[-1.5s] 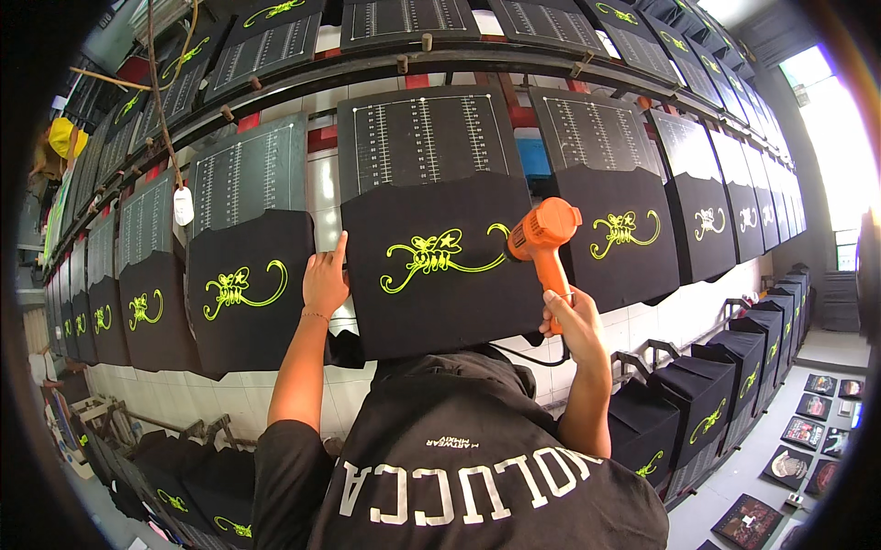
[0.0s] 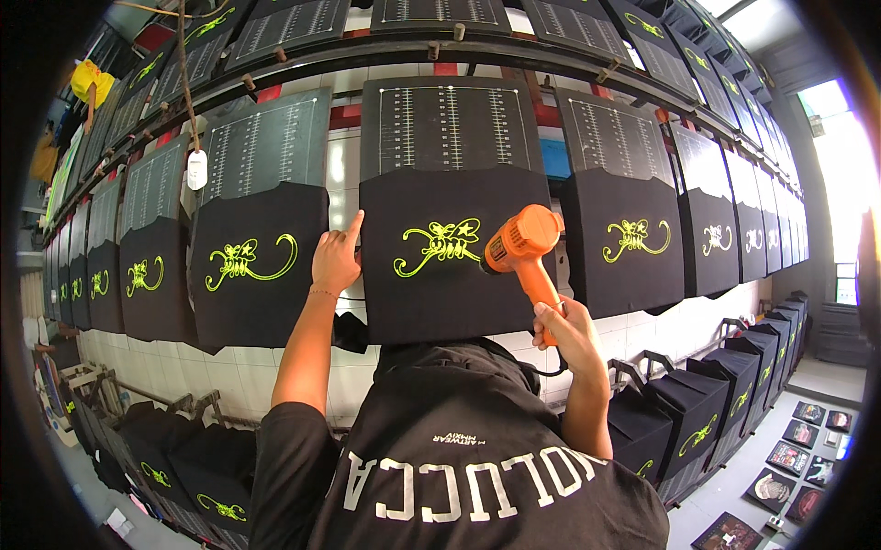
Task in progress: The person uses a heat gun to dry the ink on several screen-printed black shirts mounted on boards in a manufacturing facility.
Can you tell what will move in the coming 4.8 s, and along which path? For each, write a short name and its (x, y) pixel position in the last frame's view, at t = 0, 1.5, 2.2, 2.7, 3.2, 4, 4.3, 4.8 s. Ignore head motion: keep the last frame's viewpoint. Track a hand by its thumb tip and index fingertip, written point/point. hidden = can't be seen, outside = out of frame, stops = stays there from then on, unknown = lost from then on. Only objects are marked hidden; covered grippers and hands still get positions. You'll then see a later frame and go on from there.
orange heat gun: (527, 249) (494, 220) (507, 221) (495, 211) (504, 210) (489, 212) (472, 209) (453, 203)
right hand: (535, 304)/(533, 311) (491, 277)/(492, 283) (507, 274)/(507, 284) (492, 265)/(493, 275) (504, 262)/(505, 273) (488, 268)/(491, 279) (477, 264)/(480, 274) (459, 259)/(463, 267)

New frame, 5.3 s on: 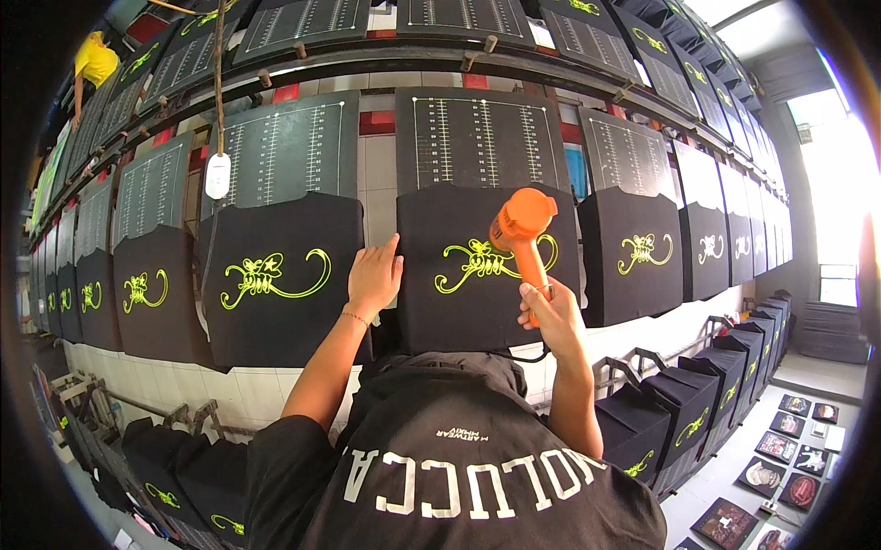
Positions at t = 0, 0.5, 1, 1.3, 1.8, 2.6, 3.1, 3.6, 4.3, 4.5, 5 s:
orange heat gun: (523, 231) (517, 240) (538, 256) (548, 263) (533, 262) (533, 260) (514, 249) (493, 240) (472, 242) (471, 240) (493, 241)
left hand: (399, 258)/(395, 237) (394, 267)/(395, 241) (393, 268)/(396, 242) (392, 267)/(397, 241) (393, 267)/(397, 241) (397, 281)/(398, 254) (403, 316)/(391, 298) (404, 316)/(392, 301) (404, 317)/(395, 280) stops
right hand: (523, 284)/(524, 294) (528, 290)/(526, 300) (548, 306)/(545, 312) (552, 314)/(550, 320) (538, 317)/(535, 319) (532, 313)/(530, 318) (510, 303)/(508, 311) (489, 294)/(488, 303) (470, 299)/(471, 306) (469, 298)/(470, 304) (488, 293)/(487, 303)

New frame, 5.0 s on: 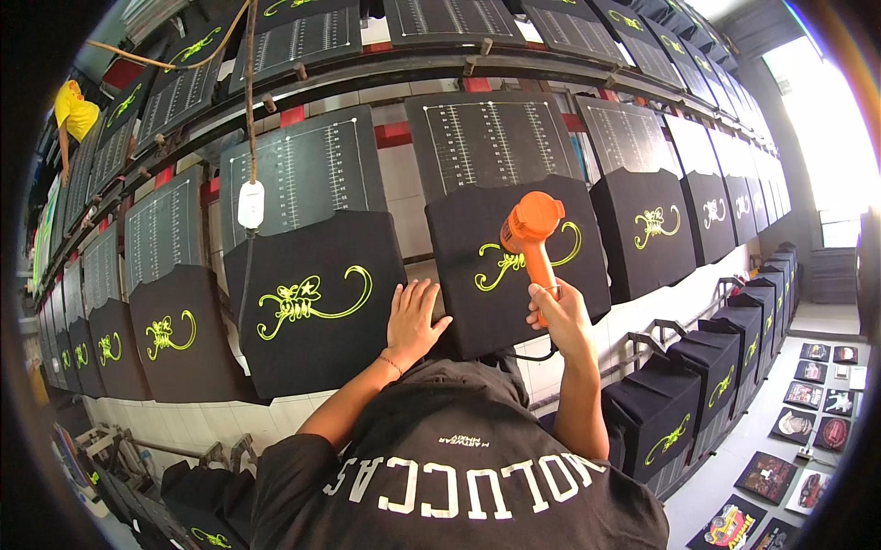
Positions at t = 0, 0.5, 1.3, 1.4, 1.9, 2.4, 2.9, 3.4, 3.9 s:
orange heat gun: (531, 234) (543, 243) (564, 256) (556, 257) (540, 252) (532, 267) (524, 279) (515, 268) (509, 266)
right hand: (535, 283)/(534, 293) (545, 290)/(544, 301) (564, 303)/(560, 312) (559, 305)/(556, 314) (542, 301)/(541, 311) (542, 320)/(540, 325) (530, 336)/(529, 338) (522, 325)/(521, 326) (517, 321)/(516, 322)

